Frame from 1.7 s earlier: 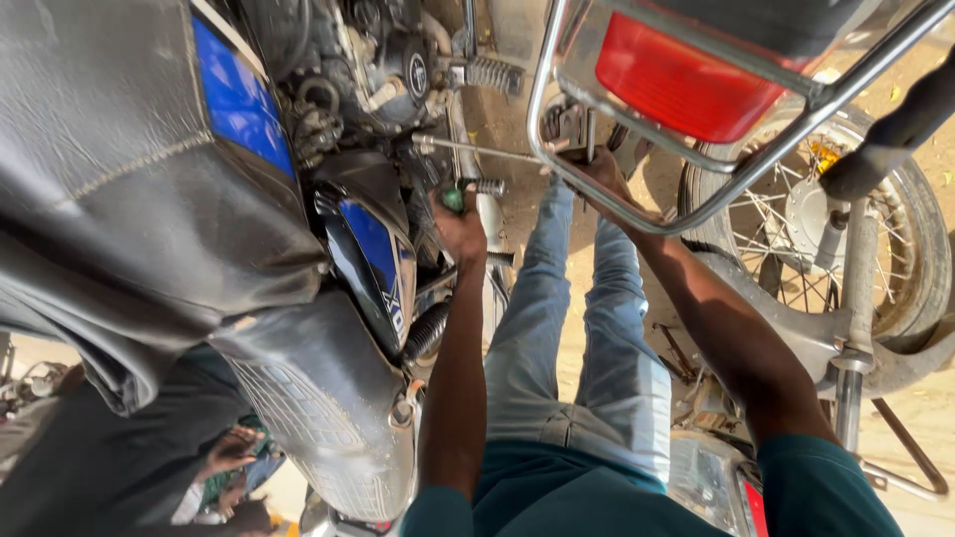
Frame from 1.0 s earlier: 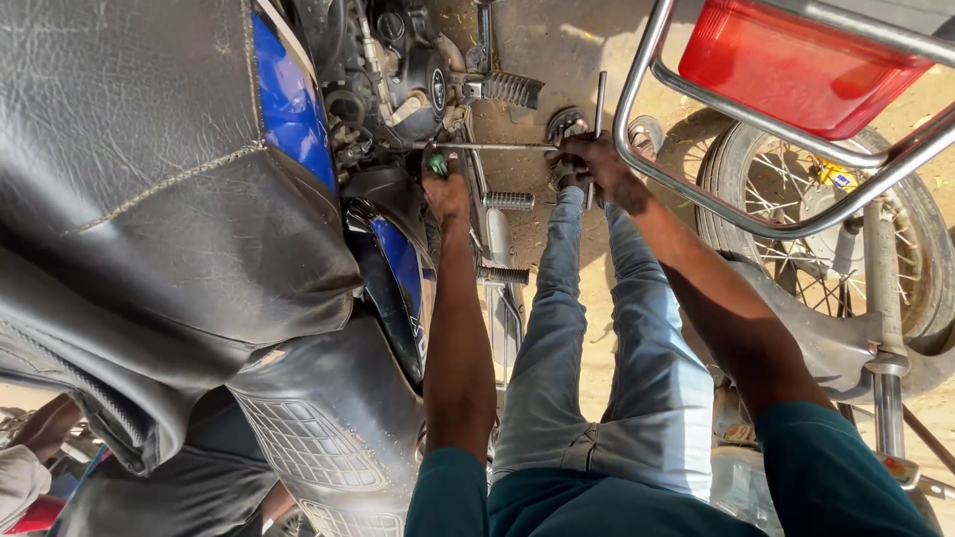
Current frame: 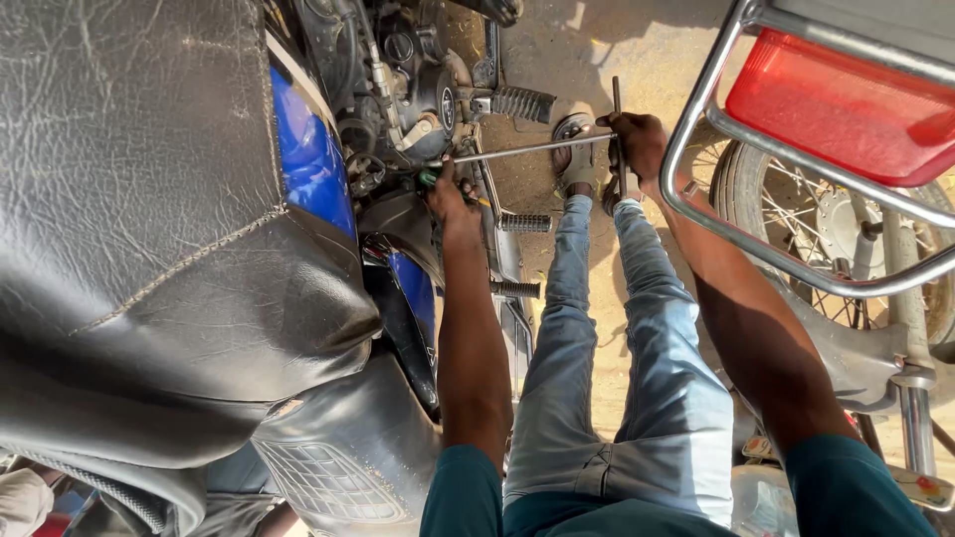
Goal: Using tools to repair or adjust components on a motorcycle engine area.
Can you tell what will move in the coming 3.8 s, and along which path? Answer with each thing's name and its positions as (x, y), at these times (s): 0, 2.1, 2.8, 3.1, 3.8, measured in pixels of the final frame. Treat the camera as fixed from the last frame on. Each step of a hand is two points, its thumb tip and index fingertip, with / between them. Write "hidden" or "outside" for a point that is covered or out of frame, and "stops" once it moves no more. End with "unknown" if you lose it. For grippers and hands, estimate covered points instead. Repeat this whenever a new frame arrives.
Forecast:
green-handled screwdriver: (428, 180) outside outside outside outside
plain steel T-handle wrench: (534, 148) hidden outside outside hidden
left hand: (448, 152)/(460, 165) outside outside outside outside

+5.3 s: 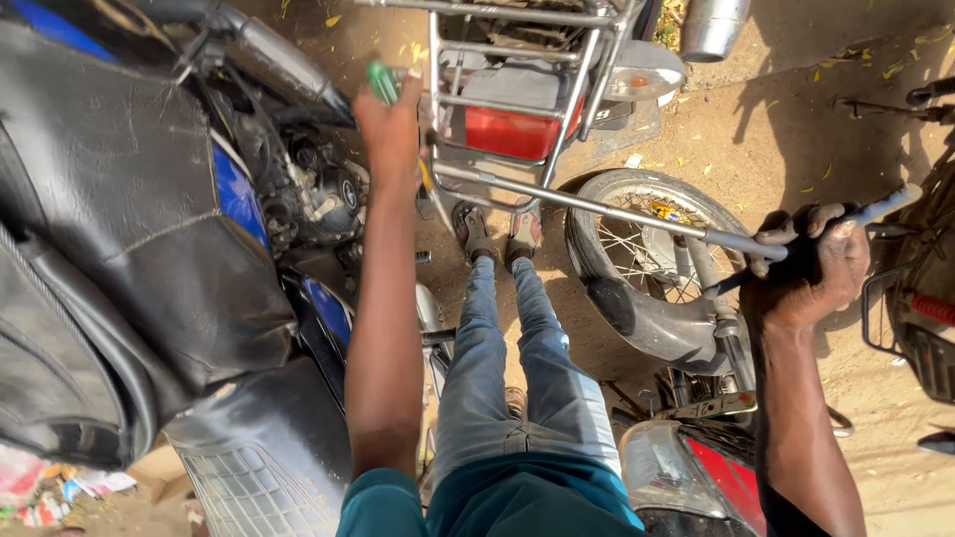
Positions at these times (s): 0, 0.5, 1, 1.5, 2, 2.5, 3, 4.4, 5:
green-handled screwdriver: (410, 142) (374, 289) (381, 259) (387, 265) (390, 269) (390, 268) (392, 265) stops
T-handle socket wrench with dark grip: (612, 210) (518, 276) (439, 234) (428, 243) (430, 250) (428, 248) (428, 239) (425, 226) (429, 224)
left hand: (419, 79)/(418, 89) (390, 271)/(391, 276) (389, 267)/(383, 265) (395, 272)/(367, 256) (397, 281)/(371, 260) (394, 282)/(368, 255) (400, 272)/(374, 249) (405, 255)/(392, 255) (404, 255)/(388, 253)
right hand: (851, 224)/(814, 242) (629, 257)/(625, 264) (510, 201)/(508, 196) (491, 199)/(493, 204) (492, 203)/(492, 214) (495, 211)/(496, 222) (502, 204)/(501, 199) (483, 206)/(493, 201) (493, 201)/(500, 202)

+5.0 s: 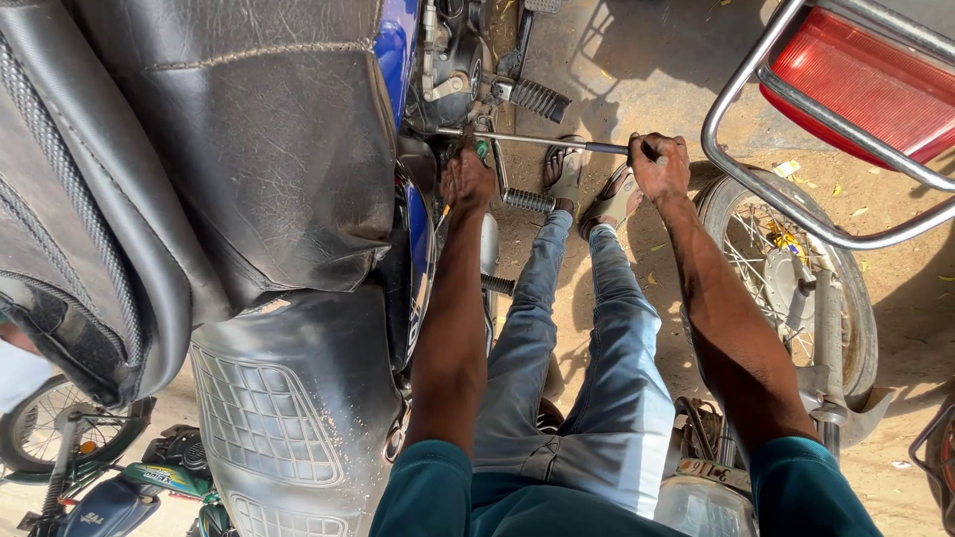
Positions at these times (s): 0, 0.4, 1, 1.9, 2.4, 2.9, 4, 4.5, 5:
green-handled screwdriver: (472, 163) (474, 163) (476, 164) (474, 165) (476, 165) (481, 165) (482, 181) (474, 180) (463, 181)
T-handle socket wrench with dark grip: (537, 140) (539, 141) (538, 144) (536, 148) (539, 150) (540, 152) (541, 169) (532, 171) (522, 177)
left hand: (490, 164)/(470, 152) (489, 170)/(469, 151) (490, 171)/(466, 129) (494, 170)/(470, 164) (491, 173)/(466, 156) (493, 181)/(461, 146) (494, 194)/(463, 150) (483, 187)/(465, 185) (462, 184)/(449, 191)
right hand: (630, 148)/(635, 154) (630, 145)/(637, 152) (621, 154)/(635, 157) (619, 160)/(636, 159) (621, 159)/(636, 162) (621, 161)/(634, 178) (624, 180)/(635, 192) (609, 183)/(624, 194) (596, 187)/(610, 198)

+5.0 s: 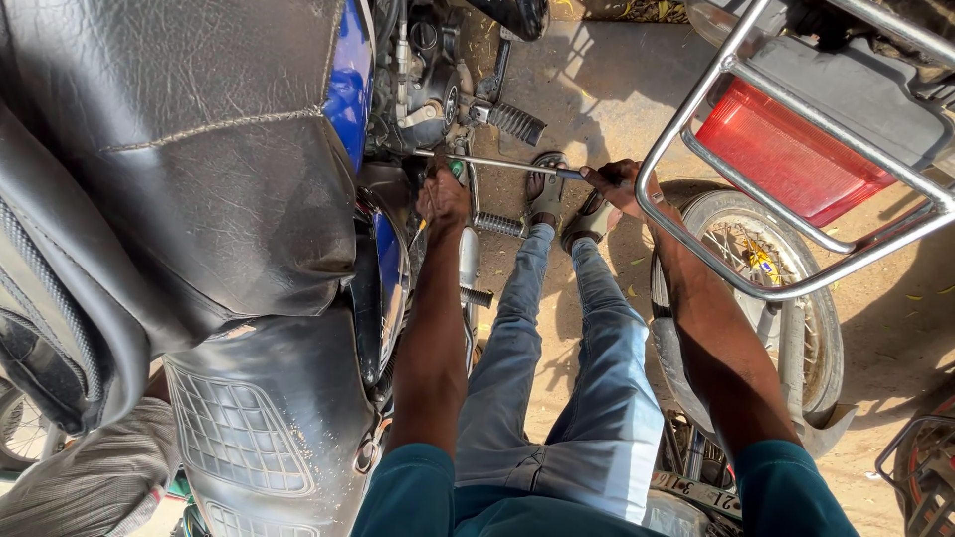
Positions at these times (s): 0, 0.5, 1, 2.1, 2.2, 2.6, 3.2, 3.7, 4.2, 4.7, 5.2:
green-handled screwdriver: (454, 170) (443, 167) (411, 171) (421, 176) (422, 174) (426, 170) (415, 178) (442, 154) (438, 202) (454, 193) (467, 196)
T-handle socket wrench with dark grip: (510, 166) (513, 164) (493, 157) (477, 168) (477, 167) (487, 173) (482, 180) (518, 178) (564, 181) (577, 140) (580, 110)
left hand: (453, 174)/(440, 181) (454, 183)/(428, 146) (435, 181)/(399, 159) (425, 186)/(381, 163) (427, 183)/(380, 159) (440, 179)/(385, 158) (433, 185)/(419, 181) (462, 156)/(462, 156) (456, 203)/(449, 206) (469, 185)/(466, 179) (480, 198)/(479, 194)
right hand: (582, 173)/(596, 185) (600, 193)/(602, 177) (596, 209)/(597, 189) (582, 196)/(572, 173) (582, 196)/(576, 180) (569, 169)/(561, 197) (579, 177)/(563, 202) (614, 210)/(609, 214) (672, 185)/(662, 202) (687, 161)/(672, 178) (690, 117)/(680, 143)

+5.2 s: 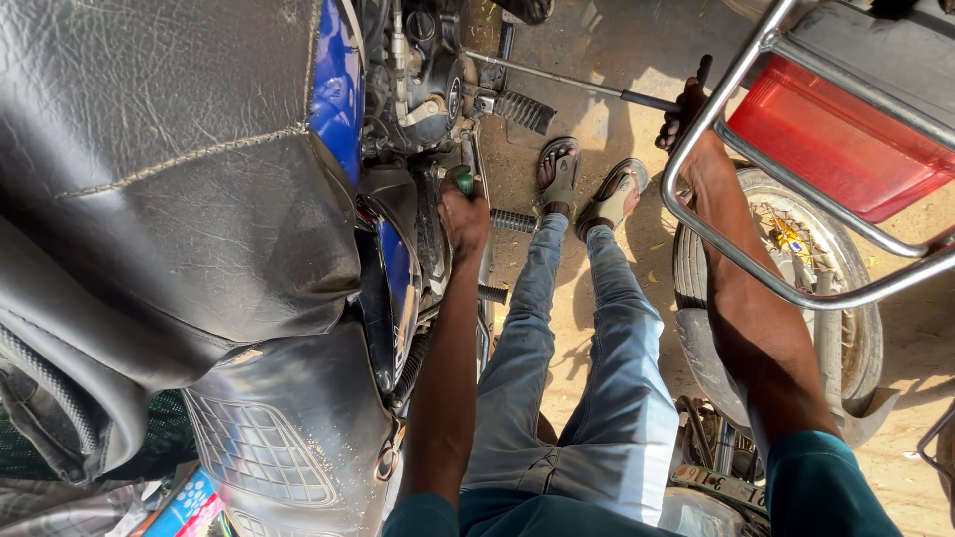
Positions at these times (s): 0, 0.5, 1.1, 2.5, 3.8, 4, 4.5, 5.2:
green-handled screwdriver: (463, 182) (483, 180) (486, 185) (508, 123) (485, 112) (507, 122) (519, 146) (508, 149)
T-handle socket wrench with dark grip: (575, 82) (574, 93) (576, 91) (586, 111) (558, 142) (568, 128) (583, 111) (571, 99)
left hand: (476, 183)/(476, 180) (486, 180)/(484, 171) (494, 188)/(490, 189) (517, 129)/(519, 129) (499, 115)/(468, 118) (515, 126)/(481, 104) (540, 118)/(538, 94) (533, 120)/(522, 85)
right hand: (693, 80)/(683, 109) (698, 83)/(694, 111) (702, 76)/(690, 104) (687, 116)/(703, 80) (660, 164)/(653, 151) (662, 150)/(656, 138) (675, 137)/(675, 127) (678, 117)/(676, 109)

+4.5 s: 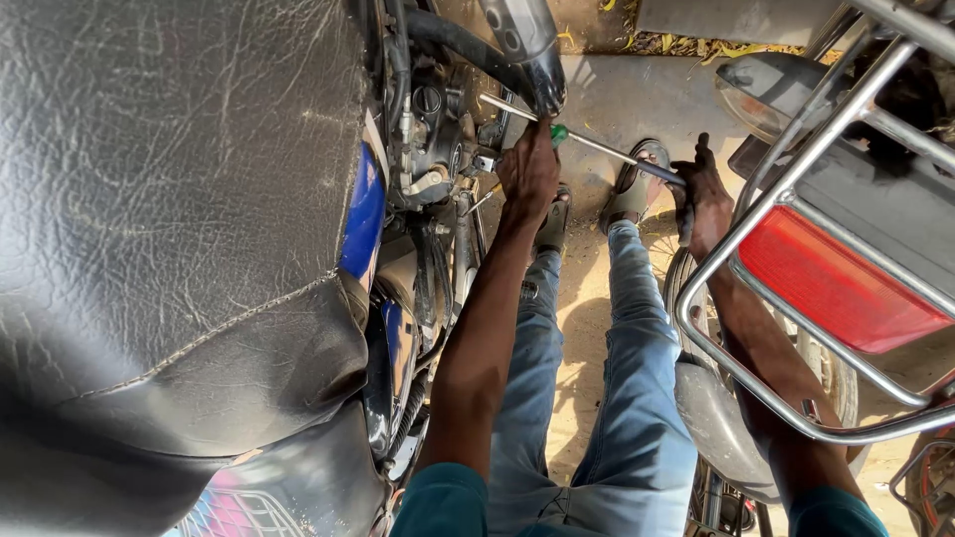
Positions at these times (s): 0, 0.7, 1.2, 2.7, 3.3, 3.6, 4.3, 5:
green-handled screwdriver: (519, 167) (508, 169) (509, 167) (484, 172) (485, 171) (480, 168) (511, 178) (469, 161)
T-handle socket wrench with dark grip: (586, 140) (576, 127) (576, 129) (576, 106) (582, 96) (570, 108) (575, 133) (513, 154)
left hand: (543, 142)/(543, 118) (536, 143)/(528, 108) (539, 147)/(529, 105) (531, 136)/(528, 120) (529, 127)/(532, 128) (527, 125)/(528, 126) (543, 152)/(541, 105) (480, 161)/(464, 127)
right hand: (675, 175)/(675, 165) (678, 156)/(678, 147) (685, 146)/(674, 146) (662, 124)/(672, 122) (661, 111)/(668, 102) (662, 128)/(664, 121) (653, 218)/(654, 196) (614, 216)/(616, 198)

